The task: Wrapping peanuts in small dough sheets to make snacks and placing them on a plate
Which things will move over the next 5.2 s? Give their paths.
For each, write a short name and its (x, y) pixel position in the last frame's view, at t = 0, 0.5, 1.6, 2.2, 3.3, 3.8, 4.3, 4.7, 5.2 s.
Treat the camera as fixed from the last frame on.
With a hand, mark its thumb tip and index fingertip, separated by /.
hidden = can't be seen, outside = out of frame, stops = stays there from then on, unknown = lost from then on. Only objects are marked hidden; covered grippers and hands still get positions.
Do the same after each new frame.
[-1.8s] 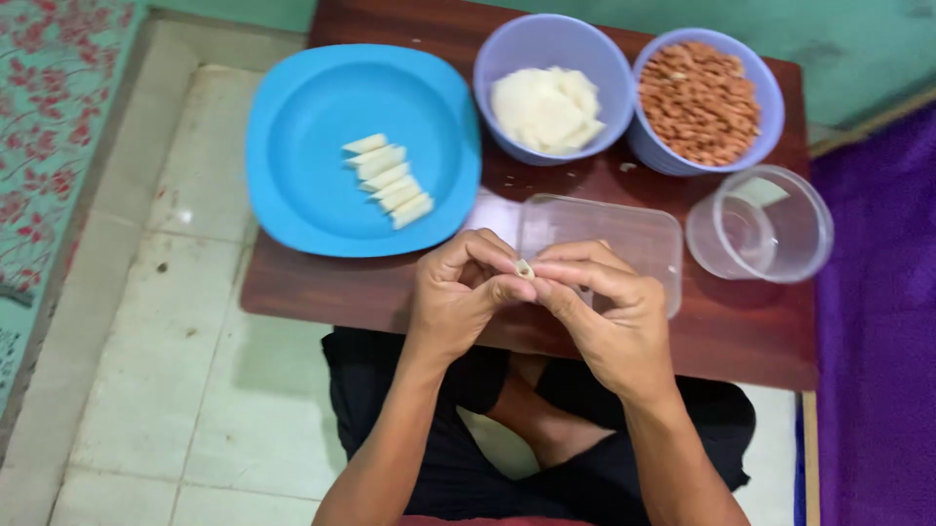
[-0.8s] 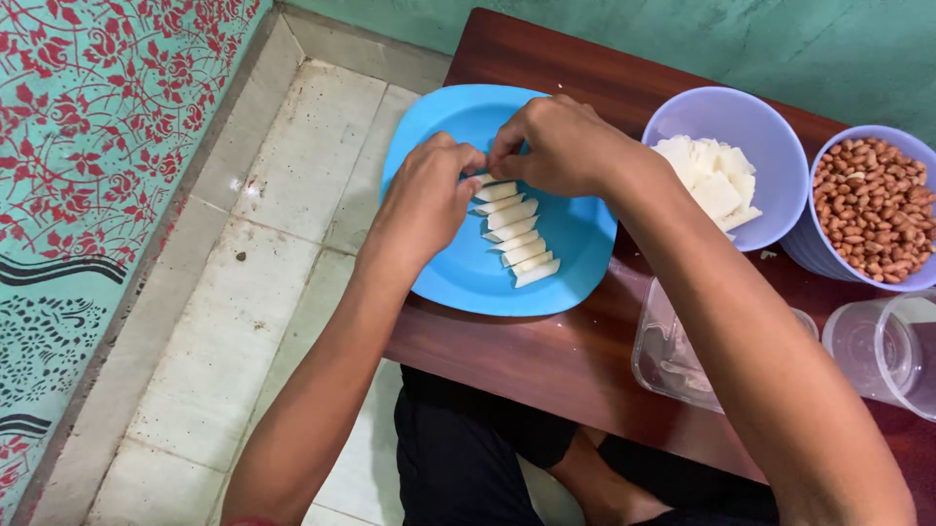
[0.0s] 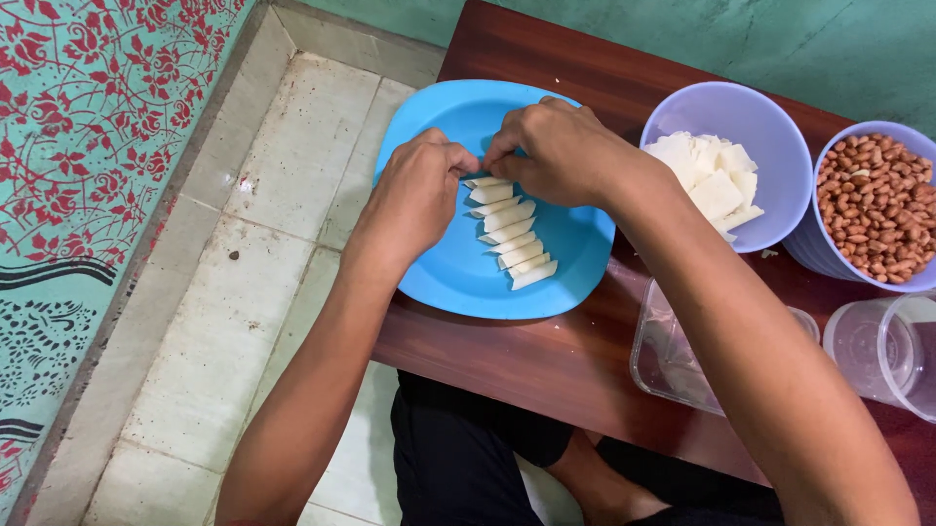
small rolled dough snack: (487, 181) hidden (507, 189) stops
thin white dough sheet: hidden hidden hidden hidden (817, 231) (842, 329) (784, 359) (768, 358) (773, 367)
left hand: (447, 163)/(473, 166) (540, 180)/(556, 169) (711, 200)/(705, 202) (672, 162)/(684, 163) (829, 206)/(851, 191) (867, 334)/(837, 274) (799, 343)/(795, 332) (793, 330)/(792, 341) (802, 352)/(777, 362)
right hand: (503, 163)/(486, 174) (704, 210)/(749, 228) (901, 250)/(844, 253) (859, 254)/(862, 232) (800, 242)/(868, 192) (849, 347)/(877, 362) (793, 371)/(840, 330) (785, 363)/(784, 341) (790, 365)/(807, 344)

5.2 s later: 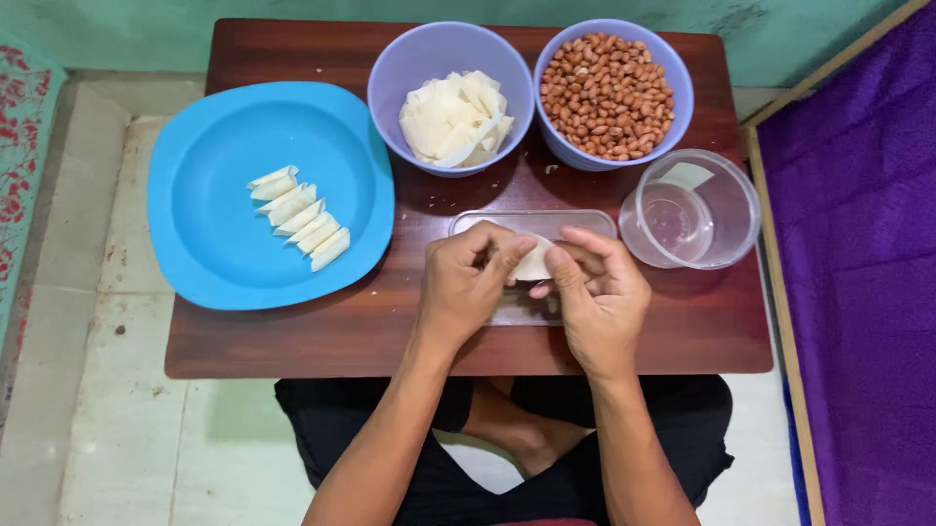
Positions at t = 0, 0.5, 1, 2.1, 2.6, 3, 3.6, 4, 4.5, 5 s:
thin white dough sheet: (532, 259) (523, 275) (523, 272) (527, 281) (552, 259) (539, 252) (526, 264) (522, 259) (525, 257) (529, 265)
left hand: (531, 236)/(525, 252) (507, 233)/(491, 284) (511, 235)/(491, 278) (545, 262)/(520, 287) (524, 243)/(509, 282) (528, 244)/(512, 278) (512, 232)/(512, 256) (494, 219)/(505, 272) (497, 223)/(502, 268) (510, 233)/(511, 272)
right hand: (555, 253)/(566, 230) (553, 254)/(553, 231) (558, 250)/(560, 229) (565, 251)/(581, 227) (589, 245)/(608, 217) (559, 257)/(593, 212) (550, 260)/(592, 195) (551, 260)/(578, 206) (573, 259)/(587, 214) (555, 259)/(553, 222)

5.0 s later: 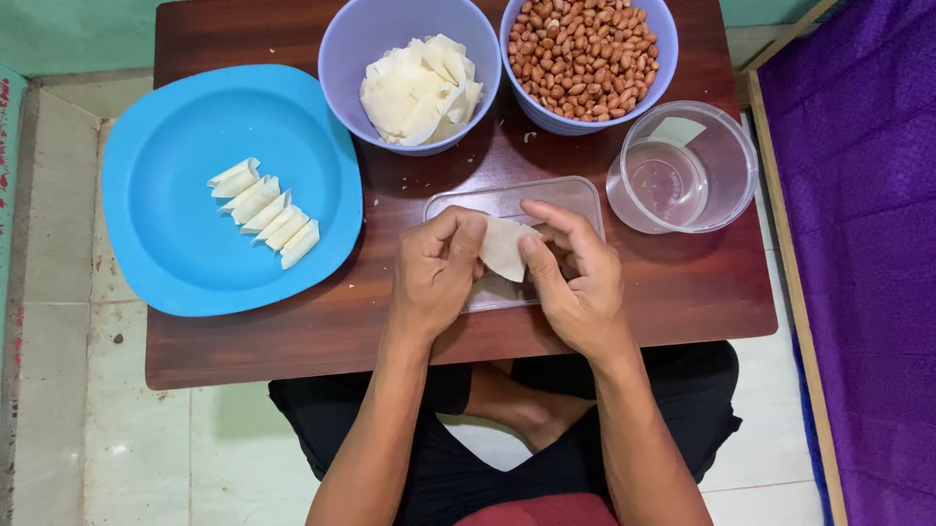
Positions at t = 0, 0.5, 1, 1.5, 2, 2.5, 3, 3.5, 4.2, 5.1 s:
thin white dough sheet: (505, 247) (508, 242) (499, 254) (511, 264) (513, 267) (549, 224) (504, 239) (501, 242) (505, 245) (509, 247)
left hand: (479, 214)/(487, 256) (457, 204)/(470, 185) (459, 272)/(487, 252) (511, 272)/(511, 264) (505, 272)/(513, 263) (480, 245)/(484, 242) (475, 242)/(483, 239) (492, 262)/(493, 246) (494, 254)/(494, 238) (539, 60)/(541, 46)
right hand: (532, 237)/(528, 197) (541, 243)/(537, 204) (509, 289)/(503, 275) (523, 268)/(521, 256) (532, 265)/(531, 257) (576, 230)/(579, 224) (514, 263)/(508, 251) (521, 258)/(513, 250) (534, 257)/(522, 251) (583, 65)/(578, 35)

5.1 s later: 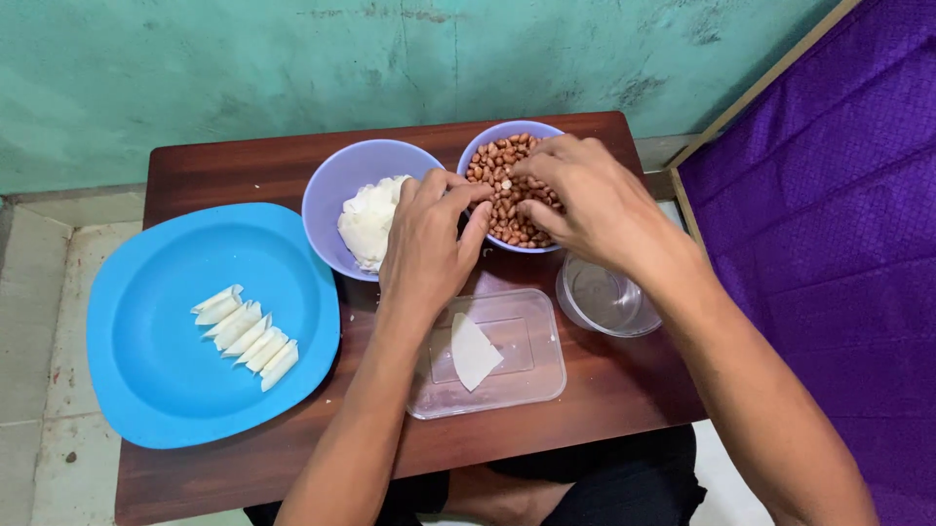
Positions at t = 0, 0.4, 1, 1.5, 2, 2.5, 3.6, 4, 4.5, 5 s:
peanut: hidden hidden hidden hidden hidden (498, 358) (473, 378) hidden hidden hidden
left hand: (487, 206)/(488, 193) (487, 207)/(487, 200) (486, 208)/(487, 200) (485, 207)/(488, 199) (488, 209)/(489, 202) (491, 255)/(502, 240) (469, 385)/(468, 374) (467, 384)/(465, 380) (462, 382)/(462, 379) (460, 381)/(462, 376)
right hand: (523, 205)/(518, 181) (506, 222)/(497, 198) (551, 213)/(537, 214) (553, 200)/(541, 195) (537, 209)/(537, 204) (499, 362)/(506, 362) (481, 380)/(473, 376) (479, 387)/(473, 378) (481, 385)/(469, 387) (471, 382)/(469, 375)

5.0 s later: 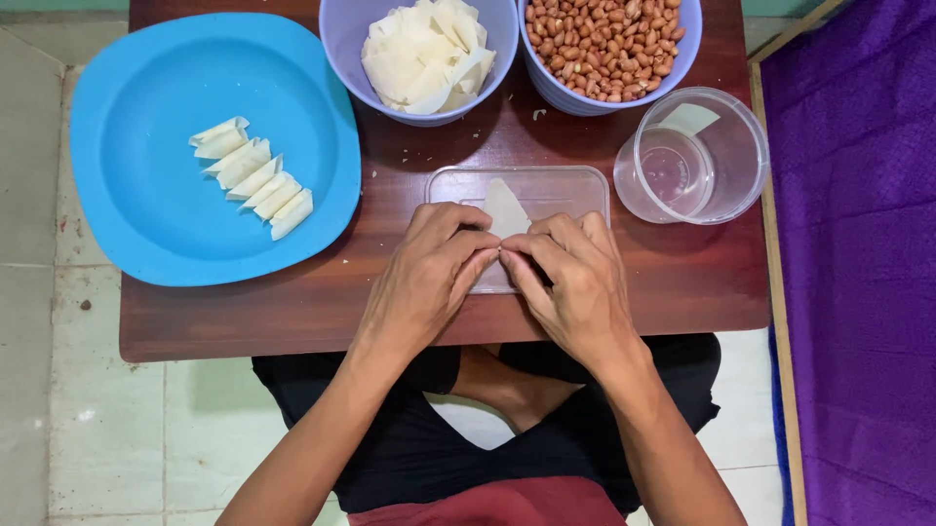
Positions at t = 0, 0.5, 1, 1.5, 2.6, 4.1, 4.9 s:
thin white dough sheet: (505, 213) (504, 212) (501, 211) (501, 209) (496, 203) (496, 207) (504, 233)
left hand: (495, 251)/(496, 248) (495, 245)/(491, 244) (497, 244)/(492, 240) (500, 245)/(494, 240) (496, 234)/(488, 228) (492, 229)/(489, 224) (465, 220)/(478, 195)
right hand: (507, 254)/(505, 248) (509, 247)/(511, 248) (506, 251)/(506, 242) (511, 249)/(512, 244) (510, 233)/(509, 230) (511, 228)/(508, 230) (517, 231)/(507, 232)

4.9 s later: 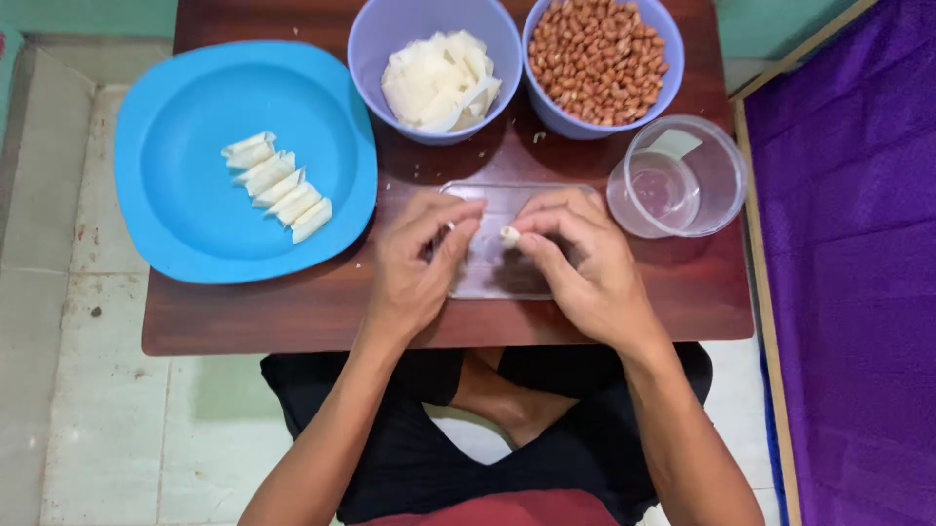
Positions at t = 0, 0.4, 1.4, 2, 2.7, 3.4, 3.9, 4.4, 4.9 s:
thin white dough sheet: (509, 235) (538, 259) (633, 242) (602, 259) (489, 234) (490, 237) (496, 240) stops
left hand: (474, 220)/(487, 198) (535, 256)/(539, 235) (639, 253)/(626, 214) (622, 272)/(607, 243) (491, 239)/(488, 223) (496, 243)/(494, 226) (499, 245)/(498, 234) (502, 252)/(507, 246) (495, 249)/(494, 236)
right hand: (522, 231)/(512, 233) (544, 250)/(530, 263) (667, 248)/(653, 249) (618, 280)/(612, 259) (496, 240)/(491, 226) (504, 240)/(498, 235) (507, 240)/(499, 234) (506, 250)/(502, 241) (511, 251)/(510, 244)

